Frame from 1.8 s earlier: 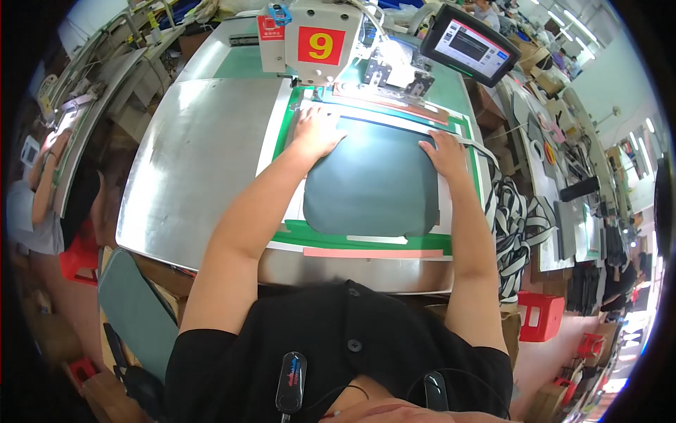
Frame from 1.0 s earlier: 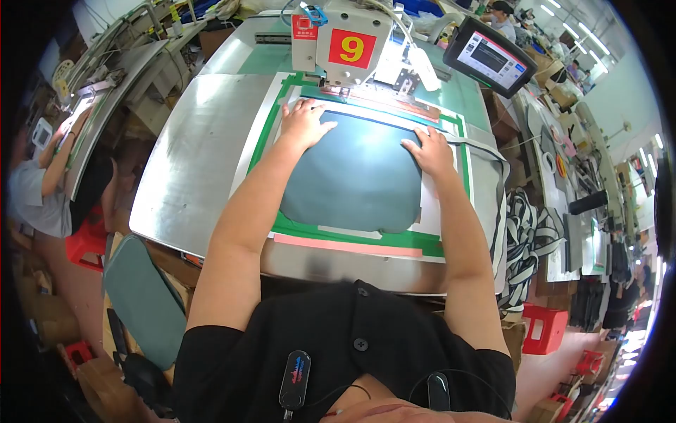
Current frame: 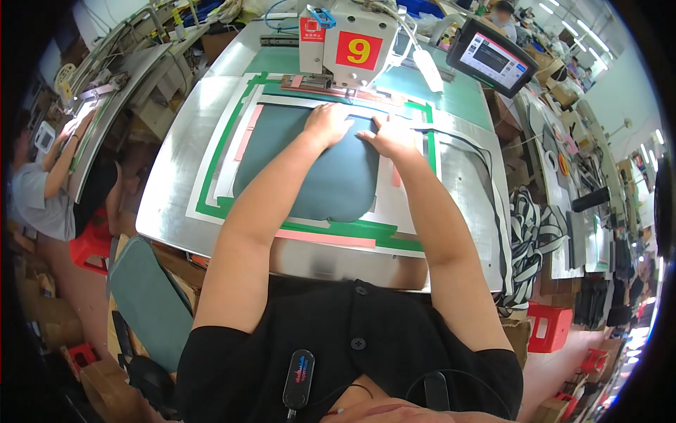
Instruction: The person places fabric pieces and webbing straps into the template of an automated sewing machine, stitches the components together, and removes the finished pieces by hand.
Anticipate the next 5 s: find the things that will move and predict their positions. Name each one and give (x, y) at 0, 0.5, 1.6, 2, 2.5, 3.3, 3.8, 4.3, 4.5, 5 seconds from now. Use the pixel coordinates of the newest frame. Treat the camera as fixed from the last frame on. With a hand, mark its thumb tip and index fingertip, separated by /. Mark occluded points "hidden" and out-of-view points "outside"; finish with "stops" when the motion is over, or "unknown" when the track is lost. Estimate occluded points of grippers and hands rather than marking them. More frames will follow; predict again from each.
grey-green fabric panel: (315, 166) (318, 165) (317, 162) (317, 164) (314, 160) (325, 155) (345, 154) (364, 155) (361, 154) (356, 156)
white webbing strap with dark edges: (425, 127) (429, 125) (426, 123) (422, 125) (420, 122) (427, 120) (443, 123) (456, 128) stops
left hand: (352, 122)/(350, 112) (355, 124)/(351, 108) (359, 122)/(355, 108) (357, 126)/(356, 112) (347, 122)/(345, 107) (305, 108)/(303, 99) (310, 111)/(307, 98) (323, 116)/(318, 102) (320, 115)/(314, 101) (318, 176)/(319, 143)
right hand: (359, 134)/(378, 118) (373, 136)/(384, 118) (367, 139)/(378, 122) (411, 162)/(418, 146) (405, 180)/(411, 168) (362, 179)/(367, 164) (361, 174)/(366, 160) (364, 173)/(370, 159) (363, 174)/(368, 158) (426, 139)/(432, 130)

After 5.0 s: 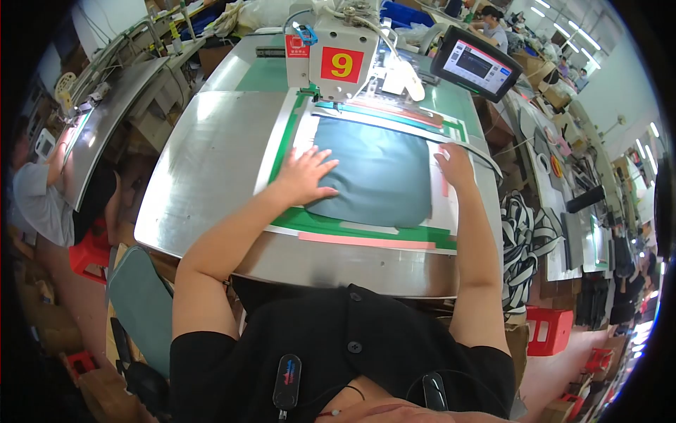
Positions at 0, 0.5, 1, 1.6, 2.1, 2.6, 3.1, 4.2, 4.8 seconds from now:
grey-green fabric panel: (372, 173) (295, 174) (232, 194) (227, 167) (263, 165) (272, 163) (274, 164) (271, 170) (275, 166)
white webbing strap with dark edges: (463, 146) (395, 148) (273, 205) (231, 254) (179, 194) (181, 188) stops
left hand: (334, 194)/(333, 161) (271, 197)/(254, 171) (219, 190)/(196, 182) (251, 126)/(241, 108) (253, 173)/(241, 145) unknown
right hand: (436, 155)/(441, 145) (382, 142)/(377, 135) (285, 252)/(266, 246) (262, 201)/(262, 171) (300, 197)/(307, 171) (306, 197)/(319, 170) stops

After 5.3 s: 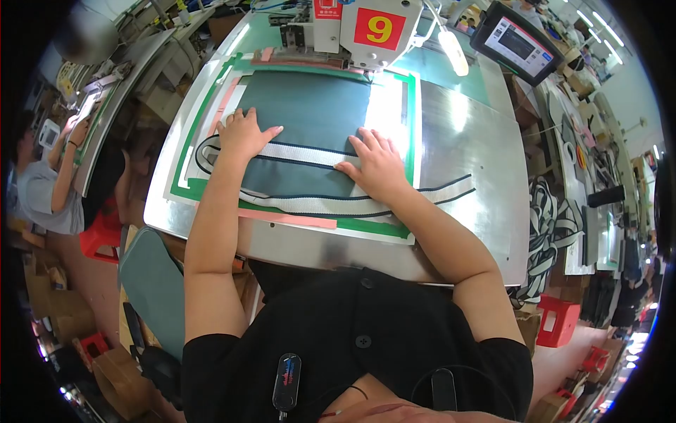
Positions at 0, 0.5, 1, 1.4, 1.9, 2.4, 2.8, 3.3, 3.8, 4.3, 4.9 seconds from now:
grey-green fabric panel: (304, 135) (299, 135) (286, 141) (286, 141) (286, 141) (286, 141) (301, 137) (303, 136) (295, 139) (299, 139) (314, 144)
white webbing strap with dark edges: (205, 157) (240, 194) (254, 150) (209, 81) (210, 76) (196, 108) (200, 96) (201, 94) (197, 103) (196, 98) (207, 99)
left hand: (278, 130)/(249, 109) (263, 126)/(244, 105) (230, 156)/(241, 139) (186, 74)/(193, 70) (201, 65)/(202, 71) (283, 81)/(279, 63) (328, 105)/(325, 85) (322, 102)/(320, 83) (279, 93)/(279, 79) (281, 93)/(278, 79) (300, 96)/(294, 82)

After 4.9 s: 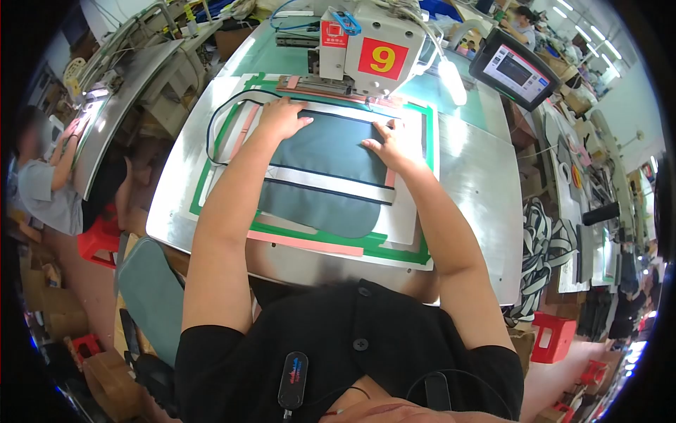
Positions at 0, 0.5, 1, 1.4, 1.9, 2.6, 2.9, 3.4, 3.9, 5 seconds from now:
grey-green fabric panel: (322, 169) (350, 175) (369, 176) (380, 178) (398, 177) (385, 176) (390, 174) (399, 180) (386, 170) (344, 165)
white webbing strap with dark edges: (218, 116) (237, 120) (259, 122) (278, 121) (298, 118) (280, 117) (289, 116) (296, 120) (284, 113) (238, 118)
left hand: (308, 119)/(303, 105) (334, 126)/(327, 108) (358, 133)/(350, 112) (356, 133)/(358, 116) (363, 130)/(365, 115) (348, 127)/(349, 113) (355, 130)/(357, 114) (362, 136)/(369, 118) (349, 122)/(348, 107) (180, 269)/(167, 267)
right hand: (363, 143)/(377, 124) (387, 145)/(401, 130) (370, 135)/(367, 126) (385, 136)/(375, 125) (401, 135)/(391, 121) (385, 131)/(378, 123) (384, 131)/(379, 117) (392, 134)/(386, 123) (410, 135)/(413, 123) (492, 173)/(492, 170)

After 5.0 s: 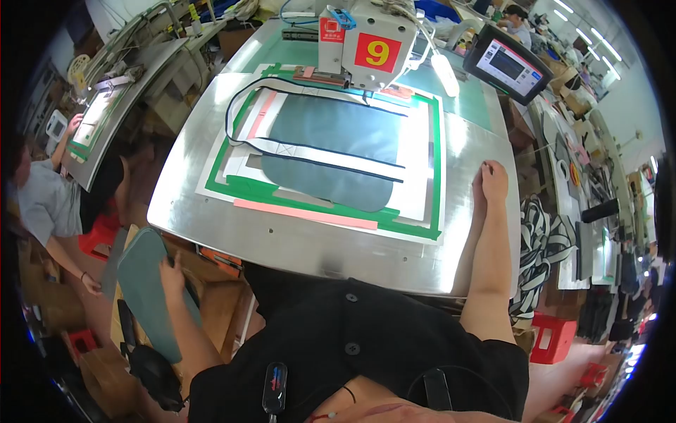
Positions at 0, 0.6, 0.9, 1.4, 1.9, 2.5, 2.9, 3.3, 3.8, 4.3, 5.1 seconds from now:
grey-green fabric panel: (333, 148) (333, 148) (333, 148) (333, 148) (406, 172) (444, 187) (436, 181) (387, 171) (411, 164) (412, 170) (517, 334)
white webbing strap with dark edges: (235, 106) (235, 106) (235, 106) (235, 106) (235, 106) (235, 106) (346, 143) (326, 127) (341, 128) (349, 116) (460, 330)
grey-green fabric panel: (152, 290) (171, 298) (167, 293) (171, 262) (257, 175) (275, 171) (288, 170) (257, 170) (250, 162) (250, 162) (267, 166)
left hand: (176, 256)/(164, 254) (191, 271)/(181, 273) (166, 277)/(166, 276) (173, 193)/(171, 190) (293, 132)/(285, 126) (319, 161)/(308, 137) (337, 159)/(326, 138) (296, 157)/(293, 136) (346, 112)/(346, 99) (349, 115)/(344, 121) (287, 184)/(287, 152)
right hand: (486, 165)/(486, 163) (497, 172)/(497, 169) (496, 171)/(497, 168) (489, 171)/(493, 166) (391, 203)/(396, 181) (439, 219)/(442, 214) (430, 212)/(434, 196) (348, 207)/(355, 202) (411, 198)/(412, 195) (409, 199)/(408, 195) (555, 325)/(558, 307)

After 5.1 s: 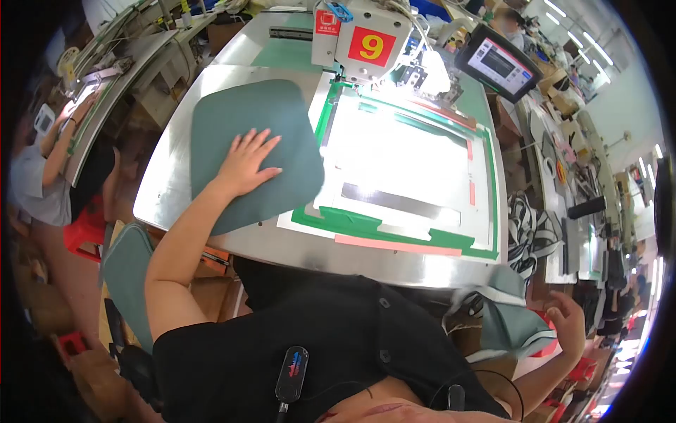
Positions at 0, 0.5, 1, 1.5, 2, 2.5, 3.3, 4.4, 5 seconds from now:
grey-green fabric panel: (256, 154) (400, 174) (402, 170) (396, 167) (395, 168) (403, 175) stops
left hand: (276, 172)/(277, 140) (428, 191)/(429, 164) (377, 191)/(371, 159) (374, 183)/(365, 151) stops
right hand: (548, 313)/(550, 295) (431, 205)/(439, 186) (432, 204)/(443, 183) (433, 202)/(440, 184) (434, 203)/(441, 186) (441, 196)/(452, 180) stops

